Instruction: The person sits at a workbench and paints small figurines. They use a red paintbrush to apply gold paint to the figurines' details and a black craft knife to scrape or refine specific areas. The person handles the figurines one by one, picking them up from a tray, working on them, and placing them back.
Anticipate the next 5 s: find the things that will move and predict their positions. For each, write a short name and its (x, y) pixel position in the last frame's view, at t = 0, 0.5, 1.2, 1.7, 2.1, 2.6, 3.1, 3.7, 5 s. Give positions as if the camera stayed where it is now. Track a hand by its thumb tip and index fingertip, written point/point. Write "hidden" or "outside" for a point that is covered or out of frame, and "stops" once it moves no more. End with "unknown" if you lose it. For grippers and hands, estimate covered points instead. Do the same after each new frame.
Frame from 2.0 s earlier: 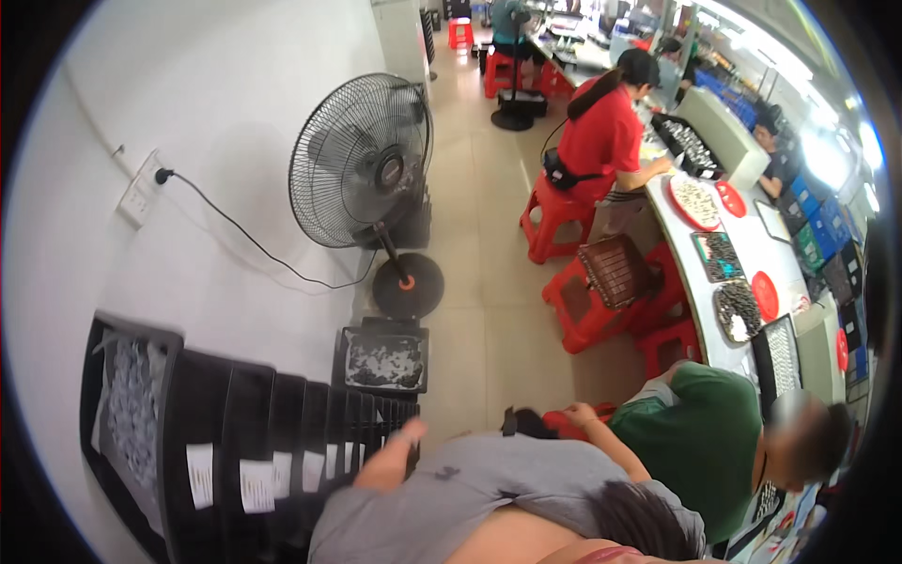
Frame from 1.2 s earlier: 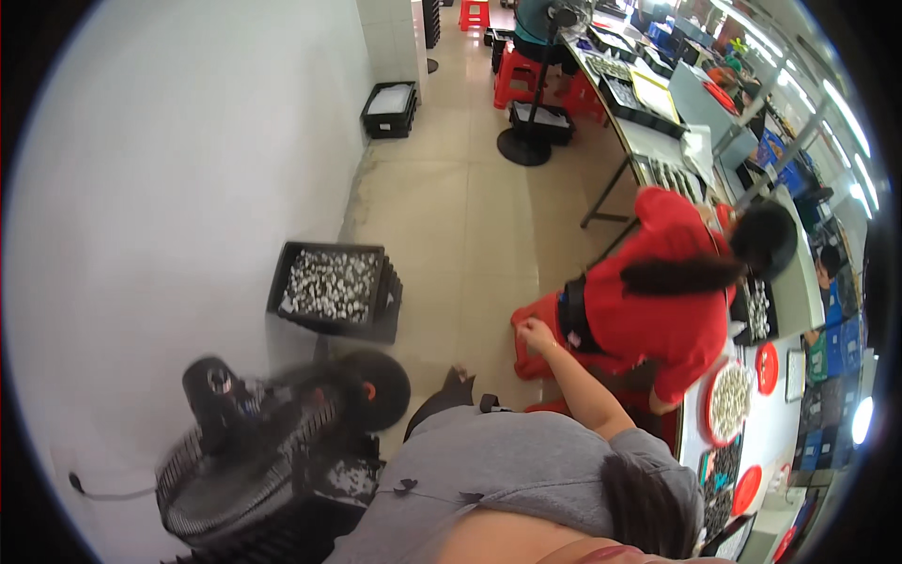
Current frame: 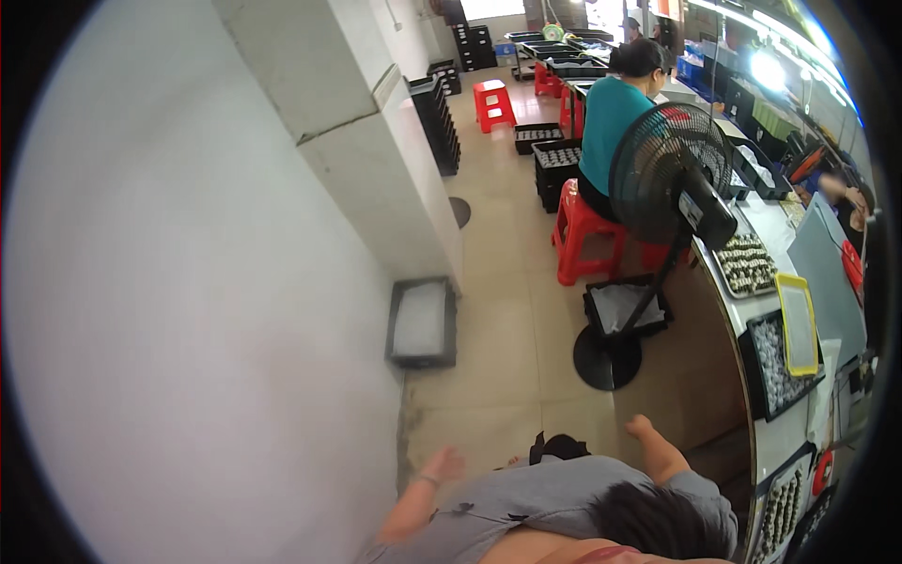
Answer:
left hand: (448, 441)/(455, 442) (442, 336)/(440, 340) (459, 174)/(459, 178) (451, 184)/(450, 189) (454, 124)/(454, 126) (457, 109)/(456, 111) (475, 82)/(474, 84) (512, 77)/(516, 80) (520, 90)/(523, 93)
right hand: (627, 428)/(629, 428) (577, 302)/(579, 306) (572, 225)/(574, 230) (528, 123)/(530, 126) (527, 123)/(528, 125) (519, 90)/(521, 92) (504, 86)/(507, 89) (514, 82)/(519, 86) (529, 90)/(534, 93)

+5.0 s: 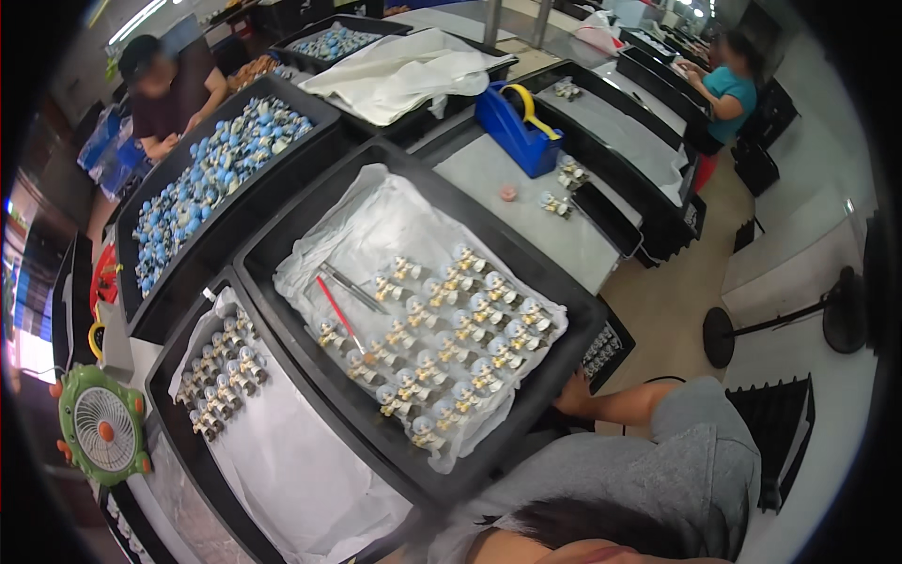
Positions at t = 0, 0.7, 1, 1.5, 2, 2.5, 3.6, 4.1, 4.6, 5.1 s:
red paintbrush: (342, 316) (342, 316) (342, 316) (342, 316) (342, 316) (338, 296) (443, 295) (443, 305) (441, 311) (440, 313)
blue-haired figurine: (331, 336) (331, 336) (331, 336) (331, 336) (313, 307) (351, 432) (398, 425) (408, 430) (412, 422) (413, 422)
left hand: (467, 477)/(458, 467) (431, 482)/(405, 480) (458, 512)/(456, 513) (366, 417)/(363, 407) (308, 306)/(295, 284) (346, 463)/(335, 371) (432, 442)/(370, 396) (439, 444)/(381, 402) stops
right hand: (543, 399)/(548, 372) (530, 392)/(527, 370) (537, 391)/(529, 370) (567, 400)/(564, 395) (406, 352)/(405, 344) (335, 312)/(333, 310) (455, 261)/(426, 295) (454, 270)/(428, 305) (450, 279)/(424, 313) (446, 284)/(424, 317)

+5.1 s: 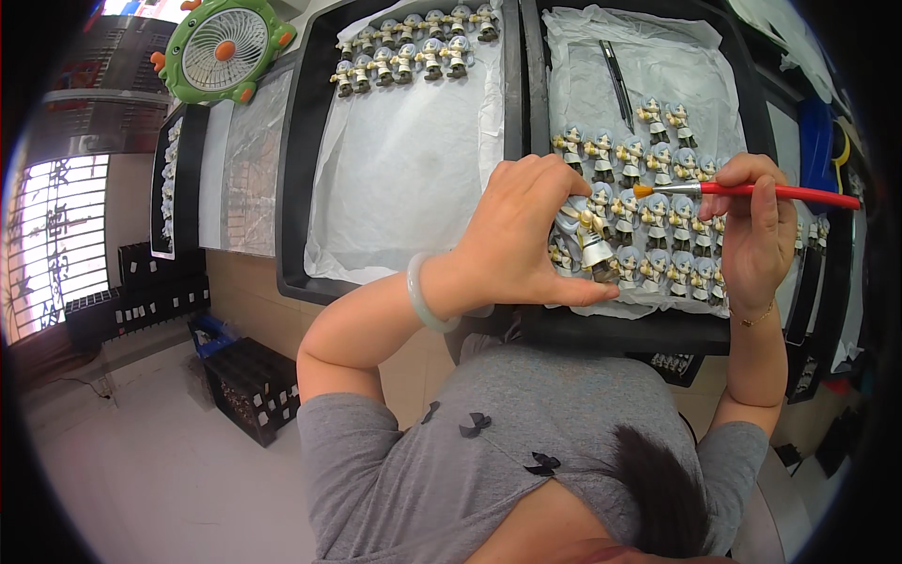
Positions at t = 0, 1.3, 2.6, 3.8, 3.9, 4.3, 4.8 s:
red paintbrush: (747, 190) (772, 170) (801, 164) (732, 167) (726, 170) (712, 174) (661, 241)
blue-haired figurine: (593, 237) (493, 56) stops
blue-haired figurine: (653, 120) (653, 120) (607, 153) (579, 234) (580, 232) (585, 231) (599, 222)
left hand: (593, 286)/(583, 191) (494, 79)/(494, 38) (588, 131)/(612, 100) (578, 273)/(598, 174) (576, 275)/(591, 178) (577, 268)/(590, 176) (604, 270)/(585, 200)
right hand: (773, 179)/(720, 174) (778, 153)/(741, 150) (801, 150)/(758, 111) (739, 160)/(691, 146) (732, 160)/(686, 148) (711, 164)/(670, 159) (601, 276)/(637, 227)

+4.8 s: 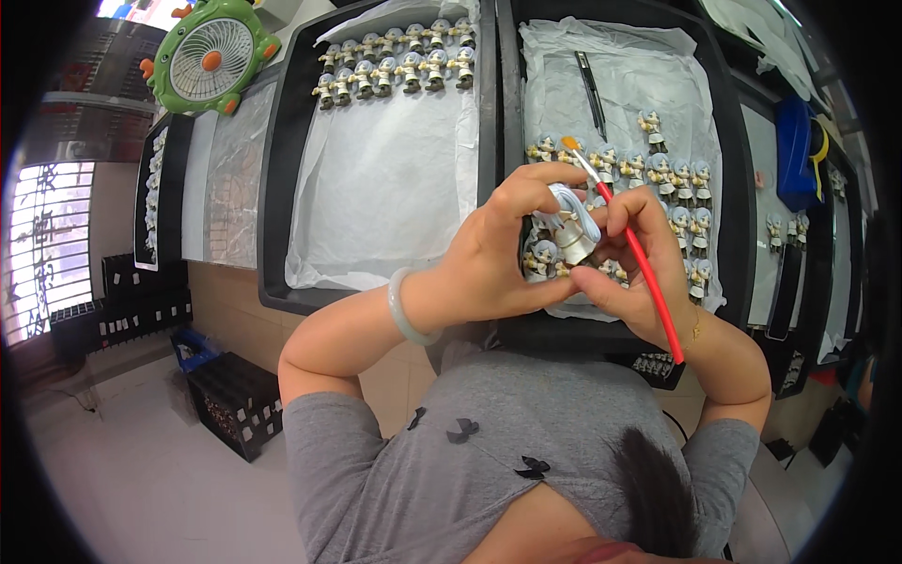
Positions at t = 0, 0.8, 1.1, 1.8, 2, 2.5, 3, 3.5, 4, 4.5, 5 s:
red paintbrush: (630, 240) (640, 245) (624, 238) (648, 248) (650, 256) (656, 290) (657, 249) (647, 239) (651, 250) (659, 235) (659, 229)
blue-haired figurine: (571, 226) (571, 239) (560, 233) (573, 271) (574, 287) (581, 298) (575, 269) (566, 250) (573, 264) stops
left hand: (578, 273)/(555, 204) (552, 257)/(572, 223) (547, 246)/(556, 218) (565, 280)/(579, 249) (565, 295)/(579, 268) (572, 301)/(580, 282) (569, 287)/(566, 231) (565, 272)/(551, 231) (564, 286)/(573, 242) (570, 270)/(571, 253) (561, 198)/(552, 273)
right hand: (575, 278)/(609, 229) (588, 279)/(621, 240) (581, 271)/(611, 231) (584, 298)/(629, 255) (580, 315)/(632, 285) (594, 341)/(618, 323) (589, 312)/(633, 278) (591, 279)/(628, 228) (591, 301)/(630, 257) (598, 293)/(636, 236) (605, 280)/(642, 230)

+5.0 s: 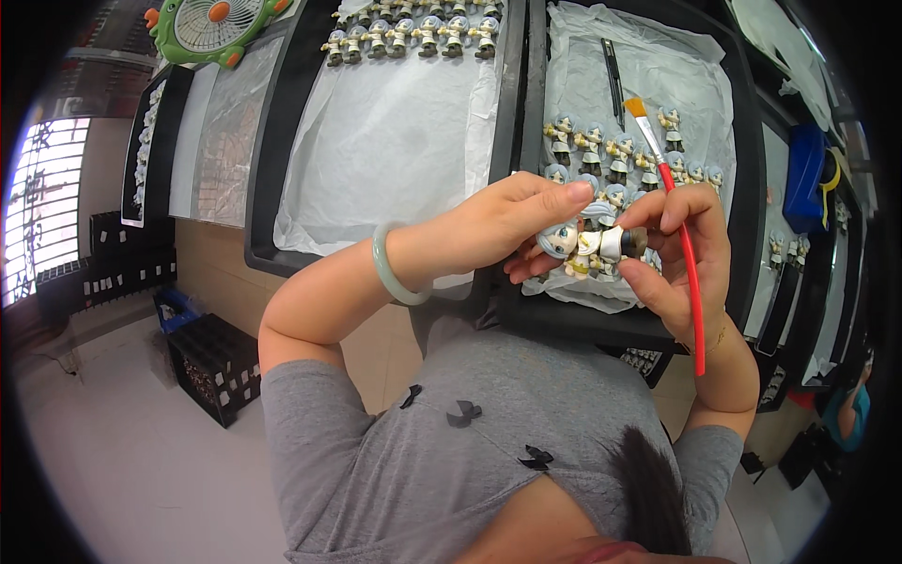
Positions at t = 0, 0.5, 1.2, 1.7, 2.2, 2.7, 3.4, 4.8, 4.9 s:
red paintbrush: (682, 226) (672, 231) (663, 221) (731, 238) (757, 278) (792, 357) (796, 201) (717, 262) (730, 264)
blue-haired figurine: (589, 243) (583, 244) (565, 235) (674, 189) (776, 251) (776, 251) hidden hidden hidden
blue-haired figurine: (671, 128) (671, 128) (671, 128) (671, 128) (671, 128) (661, 107) (604, 210) (581, 241) (580, 237)
left hand: (585, 179)/(565, 256) (577, 168)/(557, 267) (555, 164)/(555, 266) (554, 196)/(558, 235) (594, 209)/(590, 203) (663, 103)/(657, 86) (580, 276)/(621, 136) (564, 273)/(587, 200) (566, 278)/(589, 205)
right hand: (620, 270)/(664, 224) (616, 270)/(652, 221) (614, 234)/(630, 203) (700, 244)/(723, 211) (749, 257)/(758, 265) (808, 346)/(807, 321) (816, 187)/(760, 151) (707, 265)/(662, 260) (686, 251)/(666, 263)

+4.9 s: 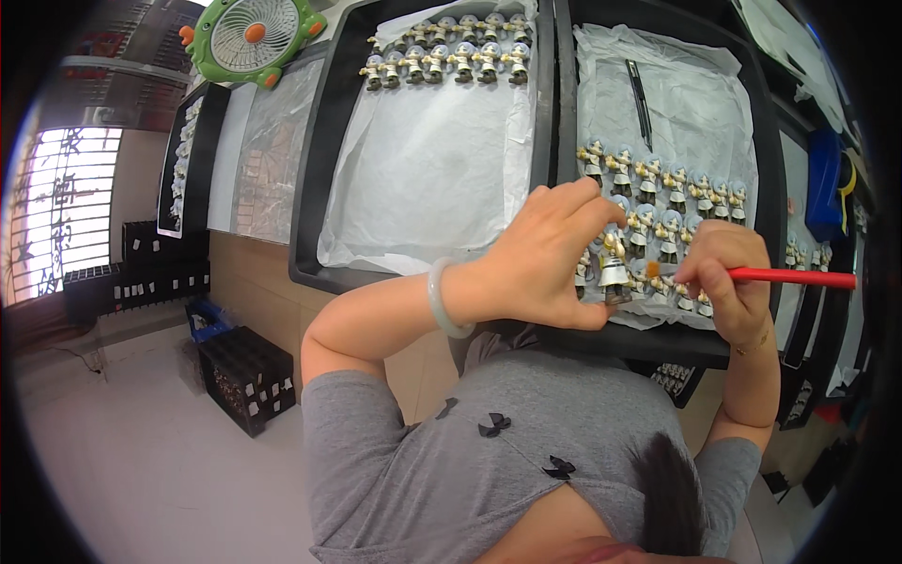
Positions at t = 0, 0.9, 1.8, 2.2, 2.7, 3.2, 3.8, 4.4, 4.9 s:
red paintbrush: (750, 275) (782, 215) (800, 209) (784, 232) (772, 220) (768, 225) (763, 226) (759, 226) (736, 274)
blue-haired figurine: (613, 255) (370, 101) (377, 104) stops
blue-haired figurine: (592, 161) (592, 161) (654, 148) (596, 210) (598, 237) (600, 235) (597, 251) stops
left hand: (601, 294)/(620, 225) (358, 114)/(373, 91) (637, 144)/(656, 124) (588, 218)/(612, 159) (582, 303)/(621, 170) (578, 307)/(606, 145) (583, 293)/(624, 194) (588, 289)/(626, 212) (592, 294)/(611, 214)
right hand: (709, 265)/(691, 278) (767, 183)/(734, 197) (788, 176)/(750, 182) (778, 203)/(741, 211) (766, 196)/(731, 207) (765, 201)/(730, 212) unknown

